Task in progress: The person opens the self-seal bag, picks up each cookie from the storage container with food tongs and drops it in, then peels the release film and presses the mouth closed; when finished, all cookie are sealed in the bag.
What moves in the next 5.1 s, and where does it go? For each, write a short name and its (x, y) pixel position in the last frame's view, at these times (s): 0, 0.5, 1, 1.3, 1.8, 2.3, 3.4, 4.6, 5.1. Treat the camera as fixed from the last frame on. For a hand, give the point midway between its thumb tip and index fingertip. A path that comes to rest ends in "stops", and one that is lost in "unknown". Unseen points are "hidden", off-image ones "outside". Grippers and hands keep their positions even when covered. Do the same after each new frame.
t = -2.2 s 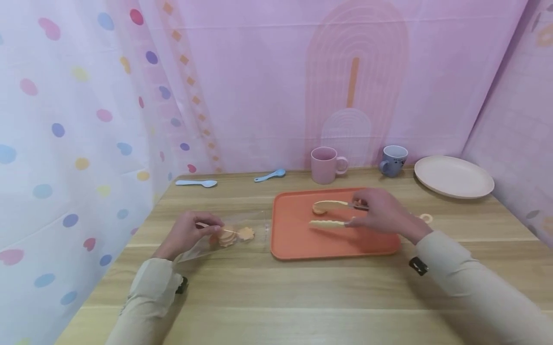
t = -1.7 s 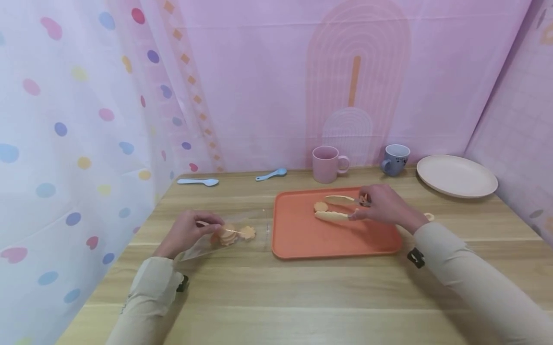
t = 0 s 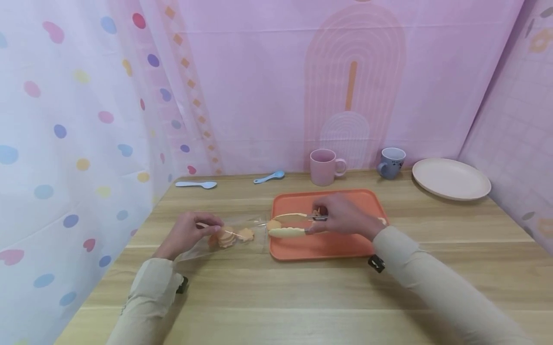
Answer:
yellow food tongs: (322, 223) (301, 225) (292, 226) (289, 227) (300, 226) (351, 221) (434, 219) (437, 222) (437, 222)
round cookie: (274, 225) (253, 230) (245, 231) stops
right hand: (298, 225) (278, 229) (268, 229) (265, 229) (279, 228) (326, 222) (412, 217) (274, 215) (251, 215)

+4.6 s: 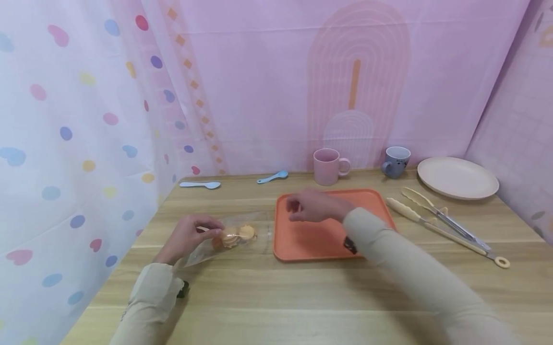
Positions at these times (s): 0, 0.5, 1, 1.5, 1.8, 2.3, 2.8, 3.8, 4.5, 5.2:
left hand: (211, 229) (212, 231) (218, 222) (249, 212) stops
right hand: (277, 216) (254, 215) (255, 215) (257, 211) (255, 211) (254, 212) (249, 213) (249, 213) (260, 212) (249, 210)

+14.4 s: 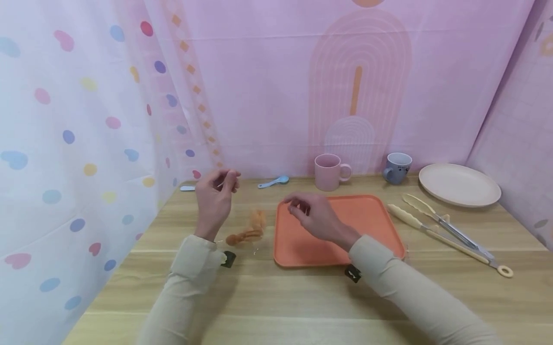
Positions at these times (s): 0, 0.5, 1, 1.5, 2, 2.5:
clear self-seal bag with cookies: (247, 220) (265, 212) (272, 216) (289, 213) (303, 215) hidden
left hand: (226, 172) (244, 169) (240, 170) (249, 179) (261, 185) unknown
right hand: (273, 205) (278, 199) (284, 207) (298, 191) (315, 192) unknown

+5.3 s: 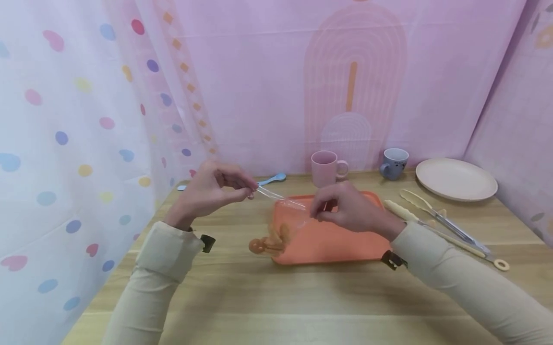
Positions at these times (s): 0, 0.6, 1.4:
right hand: (301, 217) (303, 205) unknown

